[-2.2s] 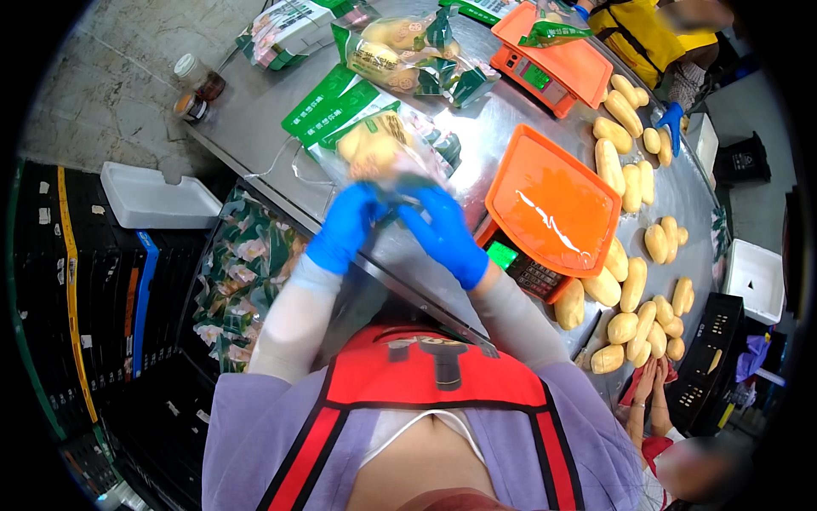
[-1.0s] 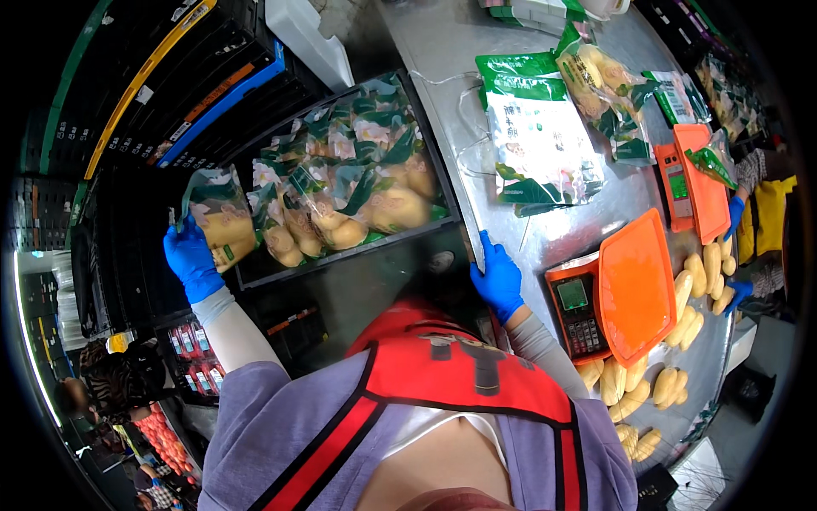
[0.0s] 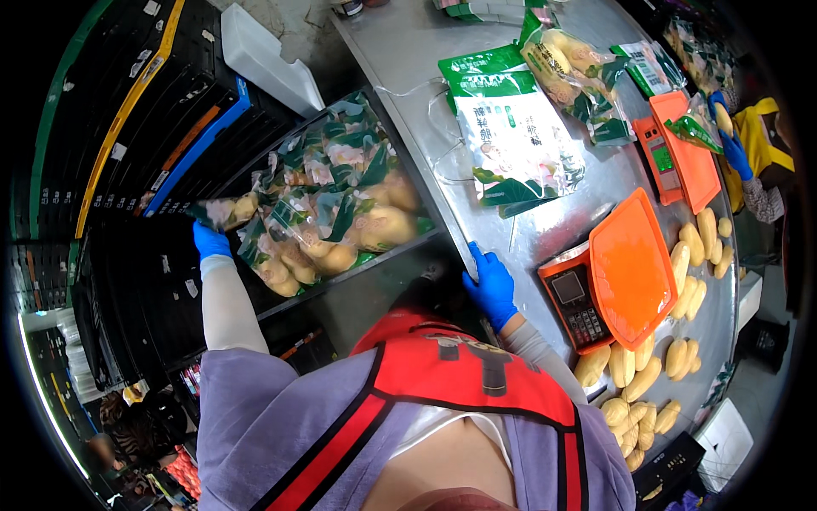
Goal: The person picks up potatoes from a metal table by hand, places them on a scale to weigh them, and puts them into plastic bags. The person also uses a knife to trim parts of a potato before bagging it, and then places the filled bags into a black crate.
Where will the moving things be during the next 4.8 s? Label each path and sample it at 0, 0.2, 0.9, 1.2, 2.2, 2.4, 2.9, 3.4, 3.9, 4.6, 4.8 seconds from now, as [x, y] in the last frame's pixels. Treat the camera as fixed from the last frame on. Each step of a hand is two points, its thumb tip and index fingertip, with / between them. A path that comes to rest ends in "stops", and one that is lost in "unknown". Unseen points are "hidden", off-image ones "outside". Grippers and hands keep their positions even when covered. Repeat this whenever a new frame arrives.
filled green-and-clear potato bag: [227, 211] [225, 206] [246, 197] [239, 213] hidden hidden hidden hidden hidden hidden hidden
left hand: [201, 210]/[207, 201] [195, 212]/[202, 203] [239, 220]/[242, 218] [226, 173]/[227, 179] [506, 264]/[520, 256] [507, 266]/[522, 258] [509, 266]/[523, 259] [509, 269]/[524, 262] [510, 264]/[523, 260] [520, 304]/[533, 297] [533, 374]/[547, 372]
right hand: [468, 274]/[475, 243] [467, 275]/[474, 244] [465, 276]/[471, 246] [459, 273]/[464, 246] [532, 377]/[538, 372] [533, 376]/[539, 372] [536, 374]/[542, 370] [539, 375]/[540, 373] [542, 375]/[541, 373] outside [529, 488]/[532, 487]

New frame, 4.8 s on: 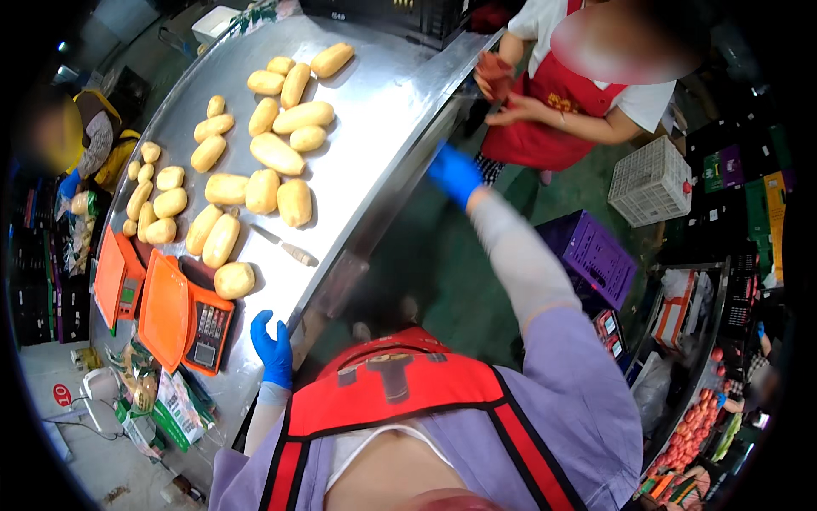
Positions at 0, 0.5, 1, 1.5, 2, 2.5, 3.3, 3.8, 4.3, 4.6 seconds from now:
large oblong potato: [332, 60] [332, 60] [332, 60] [332, 60] [332, 60] [319, 70] [273, 97] stops
short oval potato: [281, 66] [281, 66] [281, 66] [281, 66] [281, 66] [281, 66] [282, 72] [281, 105] [218, 255] [166, 280]
left hand: [279, 325]/[269, 316] [300, 275]/[292, 263] [290, 297]/[278, 285] [289, 319]/[274, 305] [282, 326]/[274, 318] [288, 320]/[276, 317] [286, 323]/[275, 319] [289, 321]/[276, 317] [236, 266]/[219, 260] [173, 289]/[162, 288]
right hand: [434, 162]/[437, 153] [507, 338]/[506, 341] [478, 334]/[478, 336] [401, 241]/[399, 235] [349, 89]/[350, 87] [314, 66]/[328, 48] [281, 82]/[282, 58] [282, 113]/[284, 93] [240, 277]/[220, 234] [242, 187]/[234, 158]

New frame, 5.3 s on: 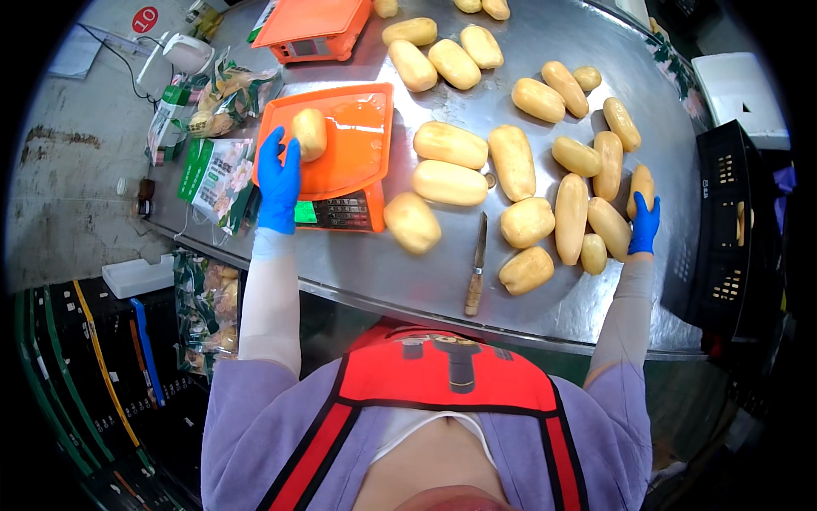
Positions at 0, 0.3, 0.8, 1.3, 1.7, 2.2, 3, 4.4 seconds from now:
large oblong potato: [641, 189] [587, 164] [364, 122] [368, 127] [361, 125] [281, 216] [266, 240] [255, 200]
green-and-clear printed plastic bag: [222, 180] [222, 180] [222, 180] [222, 180] [222, 180] [222, 180] [216, 181] [205, 181]
left hand: [295, 145]/[281, 131] [246, 194]/[238, 184] [216, 205]/[213, 195] [208, 236]/[206, 229] [221, 226]/[220, 218] [262, 232]/[257, 199] [246, 227]/[235, 214] [233, 203]/[232, 201]
right hand: [634, 192]/[654, 192] [574, 192]/[606, 169] [354, 148]/[393, 101] [423, 143]/[464, 119] [363, 156]/[373, 110] [285, 199]/[296, 192] [265, 255]/[276, 237] [252, 206]/[262, 197]

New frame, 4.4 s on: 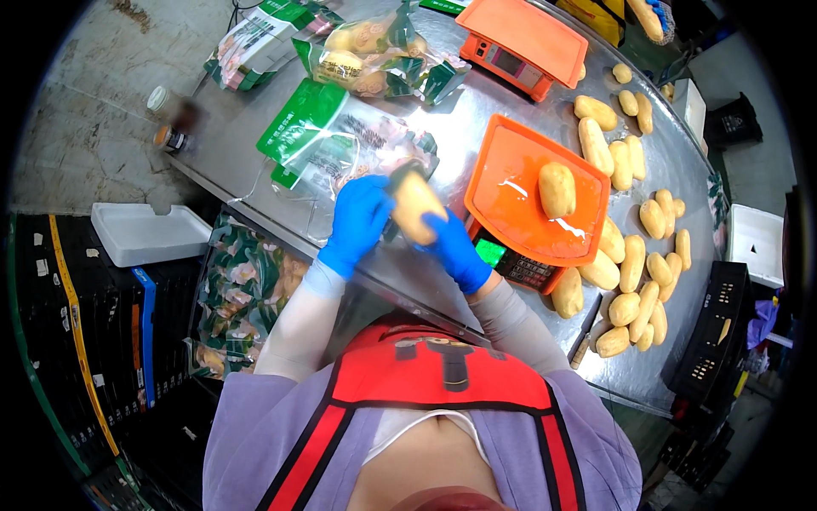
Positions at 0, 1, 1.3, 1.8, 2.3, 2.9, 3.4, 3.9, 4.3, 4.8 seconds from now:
large oblong potato: [416, 207] [401, 170] [392, 183] [385, 179] [376, 168] [385, 164] [383, 166] [368, 163] [350, 166] [352, 165]
short oval potato: [557, 189] [557, 189] [557, 189] [557, 189] [555, 188] [491, 244] [418, 229] [365, 198] [341, 197] [340, 195]
green-and-clear printed plastic bag: [351, 151] [398, 184] [395, 200] [387, 200] [372, 189] [373, 185] [381, 190] [360, 184] stops
left hand: [388, 199]/[384, 196] [443, 280]/[440, 268] [350, 215]/[357, 212] [359, 203]/[365, 203] [349, 192]/[356, 190] [360, 208]/[363, 212] [353, 208]/[357, 211] [374, 242]/[379, 243] [380, 238]/[387, 240] [370, 235]/[378, 232]
right hand: [424, 219]/[416, 204] [415, 197]/[404, 180] [415, 214]/[402, 198] [408, 195]/[386, 188] [533, 224]/[544, 207] [487, 264]/[512, 225] [426, 252]/[423, 231] [372, 222]/[369, 208] [375, 221]/[365, 202] [397, 238]/[389, 221]

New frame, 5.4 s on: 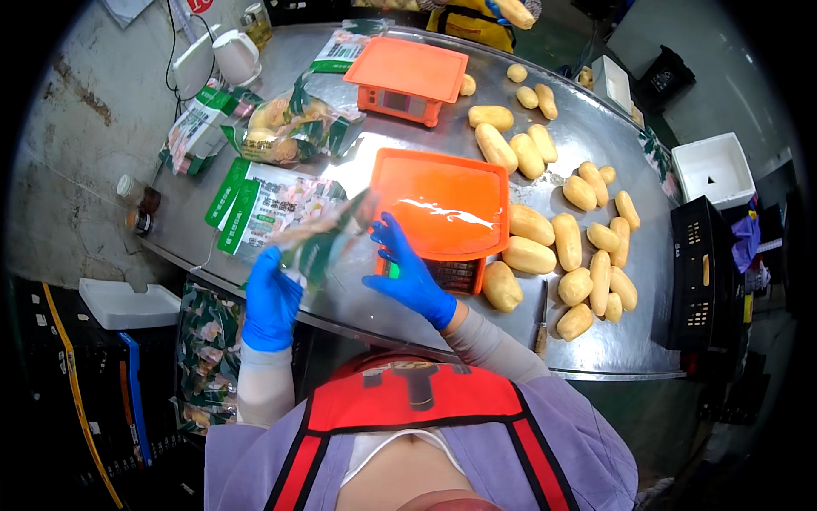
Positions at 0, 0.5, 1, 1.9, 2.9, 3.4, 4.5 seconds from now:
large oblong potato: [333, 250] [409, 287] [402, 299] [354, 235] [357, 224] [224, 151] hidden
short oval potato: [319, 267] [373, 287] [367, 294] [324, 230] [327, 240] [231, 167] hidden
green-and-clear printed plastic bag: [324, 235] [394, 275] [381, 281] [321, 199] [322, 210] [217, 159] [250, 130]
left hand: [269, 249]/[286, 231] [345, 287]/[361, 281] [361, 295]/[343, 255] [276, 188]/[290, 170] [310, 207]/[323, 191] [202, 165]/[212, 157] [234, 163]/[222, 142]
right hand: [367, 277]/[380, 225] [415, 258]/[406, 247] [413, 270]/[405, 261] [383, 258]/[383, 218] [356, 271]/[372, 214] [419, 311]/[423, 295] [401, 335]/[411, 305]

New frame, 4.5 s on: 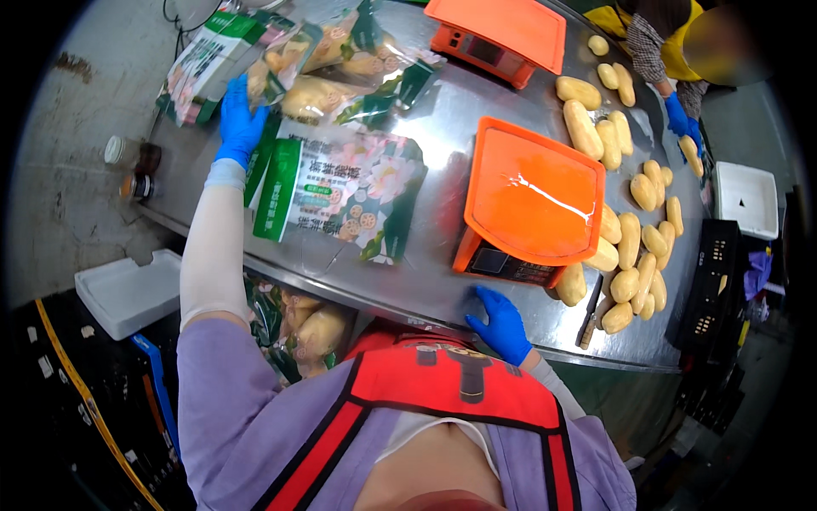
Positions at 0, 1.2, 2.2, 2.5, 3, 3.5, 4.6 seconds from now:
stack of empty printed bags: [340, 189] [333, 191] [337, 234] [351, 231] [351, 239] stops
long pale potato: [657, 289] [657, 289] [657, 289] [657, 289] [657, 289] [657, 289] [679, 309]
left hand: [261, 106]/[245, 80] [298, 165]/[289, 156] [282, 205]/[281, 194] [285, 196]/[264, 175] [401, 220]/[393, 193] [394, 205]/[383, 177] [426, 283]/[419, 258]
right hand: [469, 321]/[481, 289] [404, 196]/[396, 196] [413, 253]/[422, 257] [410, 257]/[408, 253] [493, 308]/[487, 300] [594, 308]/[593, 301] [690, 311]/[692, 308]

